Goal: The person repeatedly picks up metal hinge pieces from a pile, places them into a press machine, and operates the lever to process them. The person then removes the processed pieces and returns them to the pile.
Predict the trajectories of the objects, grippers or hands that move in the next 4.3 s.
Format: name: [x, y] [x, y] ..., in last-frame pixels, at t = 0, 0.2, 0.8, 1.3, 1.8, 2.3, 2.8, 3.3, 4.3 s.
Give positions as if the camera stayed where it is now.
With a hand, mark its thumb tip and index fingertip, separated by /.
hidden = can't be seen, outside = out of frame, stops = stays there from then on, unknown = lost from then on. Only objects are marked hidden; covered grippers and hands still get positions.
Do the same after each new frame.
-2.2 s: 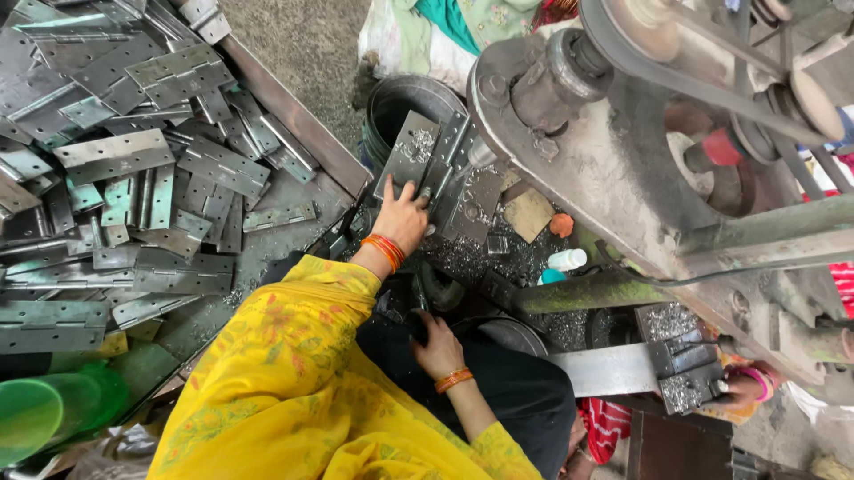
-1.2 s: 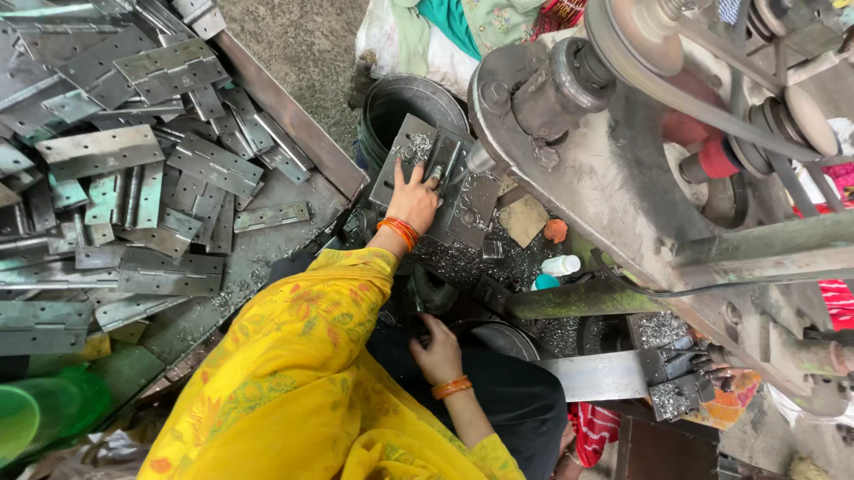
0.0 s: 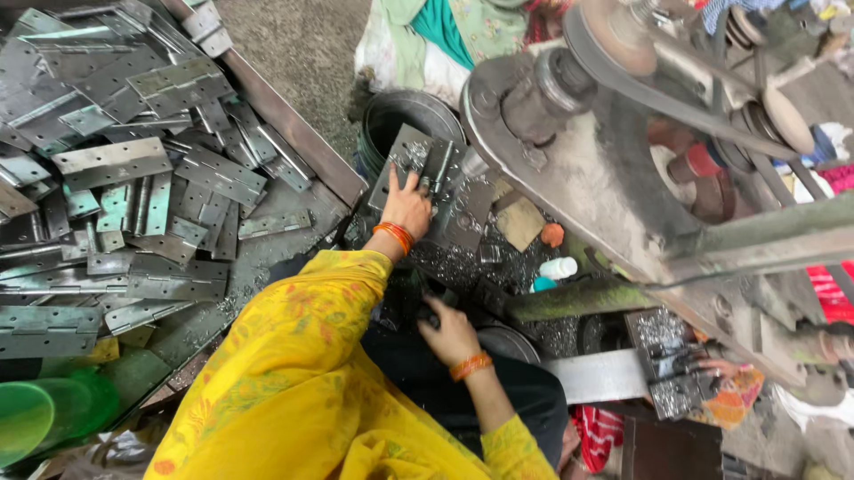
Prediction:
black machine lever handle: [428, 315] [426, 314] [428, 314] [449, 338] [449, 338] [413, 338] [422, 325] [426, 315] [421, 333]
small steel hinge: [442, 168] [433, 209] [433, 209] [458, 233] [438, 210] [437, 195] [438, 186] [443, 171] [446, 161]
left hand: [428, 215]/[423, 207] [416, 252]/[407, 245] [416, 241]/[417, 229] [442, 217]/[437, 204] [426, 239]/[420, 220] [421, 238]/[421, 217] [423, 219]/[422, 212] [431, 207]/[428, 201] [417, 199]/[411, 186]
right hand: [419, 326]/[424, 297] [417, 322]/[423, 295] [418, 318]/[425, 294] [464, 261]/[478, 246] [433, 264]/[437, 235] [407, 348]/[418, 310] [418, 338]/[427, 308] [420, 328]/[427, 299] [420, 342]/[428, 310]

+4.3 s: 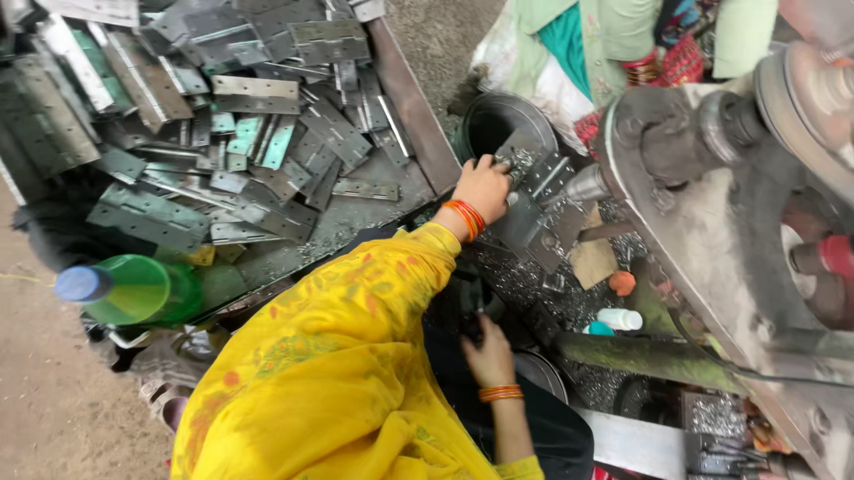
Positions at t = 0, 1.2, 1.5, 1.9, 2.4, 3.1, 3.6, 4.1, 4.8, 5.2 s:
black machine lever handle: [472, 329] [483, 317] [483, 315] [480, 312] [476, 321] [484, 318] [465, 324] [452, 336] [454, 334] [481, 310]
small steel hinge: [366, 189] [447, 148] [517, 221] [519, 208] [518, 204] [529, 199] [535, 185] [538, 184] [541, 174] [520, 203]
left hand: [505, 199]/[502, 185] [449, 163]/[441, 139] [488, 272]/[496, 243] [499, 251]/[497, 233] [496, 251]/[506, 228] [501, 225]/[500, 216] [510, 218]/[506, 209] [509, 216]/[508, 206] [518, 211]/[512, 199] [493, 243]/[487, 236]
right hand: [464, 337]/[481, 309] [471, 322]/[482, 301] [470, 321]/[481, 298] [468, 321]/[480, 300] [465, 324]/[481, 299] [473, 325]/[485, 302] [459, 334]/[472, 310] [440, 341]/[454, 317] [444, 343]/[457, 320] [473, 317]/[484, 294]

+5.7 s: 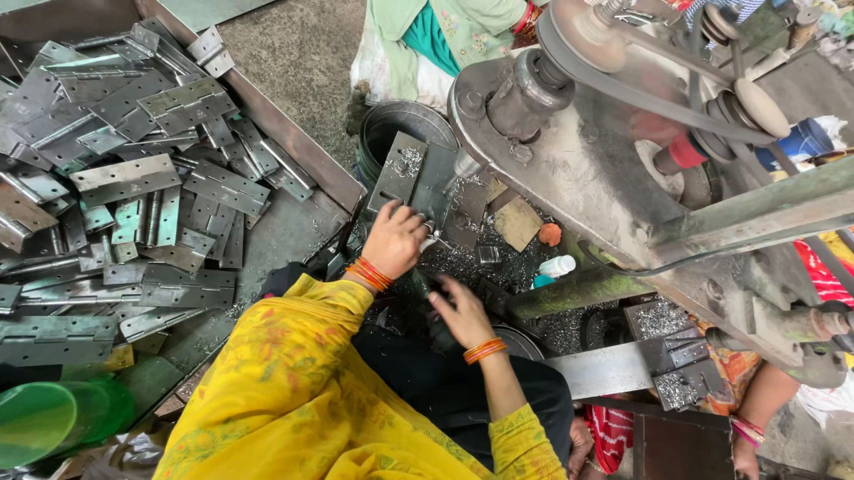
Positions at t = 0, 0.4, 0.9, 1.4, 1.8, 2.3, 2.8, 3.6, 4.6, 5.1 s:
black machine lever handle: [438, 301] [446, 331] [446, 331] [411, 327] [416, 323] [420, 316] [429, 305] stops
small steel hinge: [424, 227] [461, 228] [429, 211] [429, 195] [430, 179] [429, 175] [437, 162] stops
long pale steel hinge: [125, 179] [125, 179] [125, 179] [125, 179] [125, 179] [125, 179] [125, 179] [125, 179] [149, 183] [167, 192]
folded grey steel hinge: [227, 188] [227, 188] [227, 188] [227, 188] [227, 188] [227, 188] [227, 188] [227, 188] [251, 198] [269, 204]
left hand: [417, 241]/[420, 230] [435, 218]/[435, 203] [420, 251]/[418, 225] [412, 239]/[412, 223] [418, 214]/[418, 204] [426, 207]/[420, 201] [427, 213]/[421, 203] [309, 194]/[306, 193] [226, 239]/[212, 228] [234, 236]/[226, 231]
right hand: [431, 294]/[443, 272] [471, 248]/[477, 240] [433, 267]/[438, 238] [407, 343]/[414, 314] [411, 332]/[419, 304] [417, 326]/[423, 298] [422, 317]/[427, 293] [430, 313]/[434, 291] [425, 314]/[429, 293] [423, 317]/[427, 296]

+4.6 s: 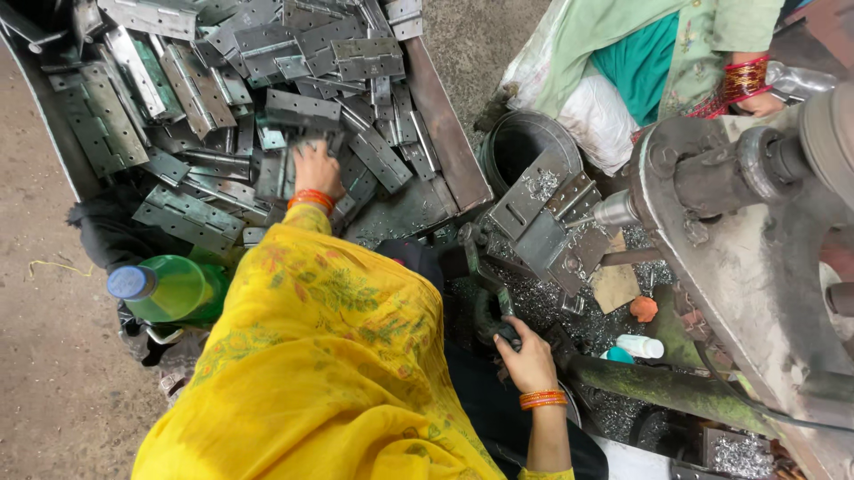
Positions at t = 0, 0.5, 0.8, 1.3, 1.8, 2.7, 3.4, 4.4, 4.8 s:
black machine lever handle: [508, 335] [504, 337] [502, 332] [502, 327] [503, 325] [472, 353] [470, 344] [480, 340] [467, 354]
small steel hinge: hidden hidden [333, 181] [406, 144] [534, 228] [544, 224] [557, 209] [566, 201] [570, 200]
left hand: [337, 183]/[328, 168] [345, 183]/[340, 176] [365, 196]/[355, 177] [403, 157]/[398, 134] [510, 277]/[522, 249] [517, 261]/[528, 250] [524, 237]/[522, 231] [536, 241]/[536, 222] [538, 232]/[537, 220]
right hand: [496, 337]/[506, 317] [493, 339]/[502, 319] [492, 333]/[501, 314] [489, 330]/[499, 311] [489, 332]/[503, 311] [459, 355]/[478, 331] [462, 355]/[476, 329] [471, 347]/[489, 323] [457, 358]/[476, 334]

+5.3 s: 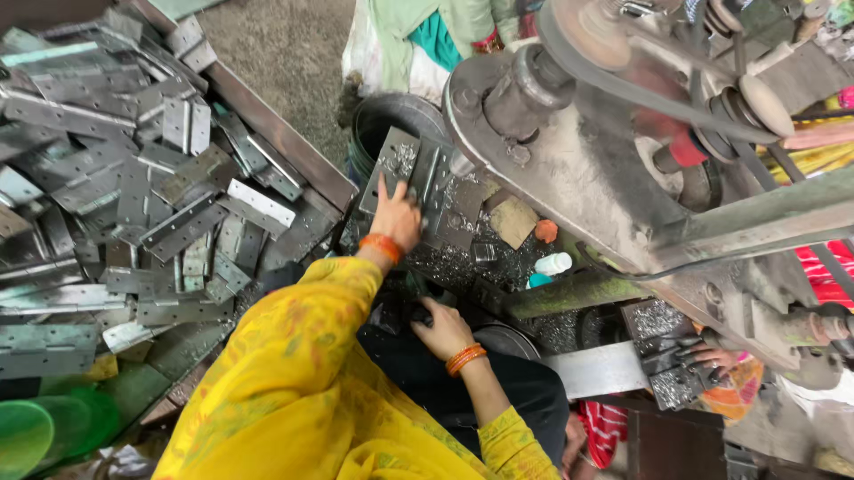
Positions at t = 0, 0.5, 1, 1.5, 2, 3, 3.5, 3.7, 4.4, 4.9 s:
black machine lever handle: [420, 315] [418, 313] [438, 336] [438, 336] [419, 308] [416, 323] [406, 336] [411, 330] stops
small steel hinge: [428, 180] [421, 211] [418, 227] [425, 223] [424, 197] [431, 185] [430, 185] [432, 182] [435, 181] [432, 170]
left hand: [424, 223]/[411, 216] [401, 251]/[401, 238] [409, 222]/[402, 211] [411, 215]/[403, 191] [404, 237]/[408, 222] [419, 212]/[413, 206] [418, 224]/[410, 214] [416, 228]/[412, 214] stops
right hand: [414, 326]/[420, 301] [411, 321]/[415, 298] [448, 279]/[466, 253] [435, 267]/[439, 242] [413, 329]/[425, 292] [407, 334]/[417, 308] [401, 345]/[410, 317] [404, 342]/[410, 316] stops

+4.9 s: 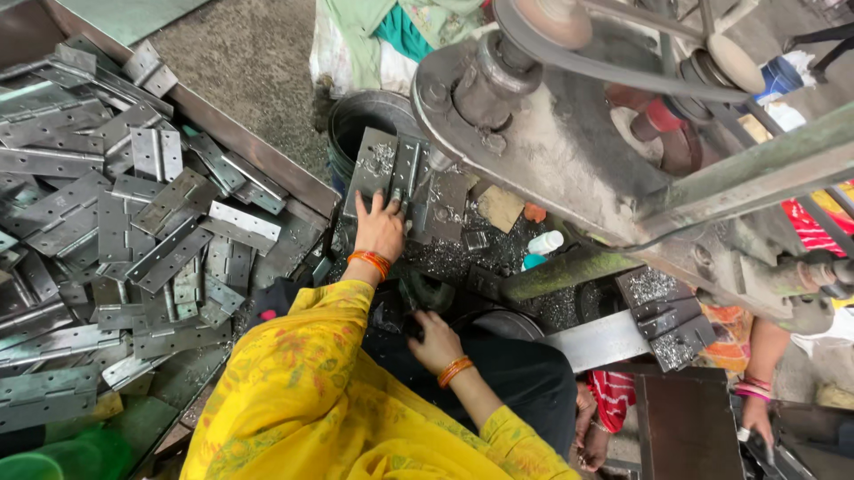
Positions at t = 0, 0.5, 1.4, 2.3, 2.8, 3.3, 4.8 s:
black machine lever handle: [414, 328] [419, 320] [417, 345] [420, 343] [430, 317] [420, 319] [443, 342]
small steel hinge: hidden hidden hidden hidden hidden [208, 213] [413, 263]
left hand: [404, 227]/[402, 214] [404, 234]/[400, 218] [400, 227]/[406, 215] [405, 218]/[402, 205] [192, 254]/[189, 247] [227, 225]/[204, 215] [402, 260]/[417, 233]
right hand: [409, 343]/[414, 317] [413, 332]/[415, 306] [414, 355]/[414, 330] [412, 355]/[417, 329] [413, 326]/[414, 303] [410, 331]/[414, 308] [430, 273]/[427, 270]

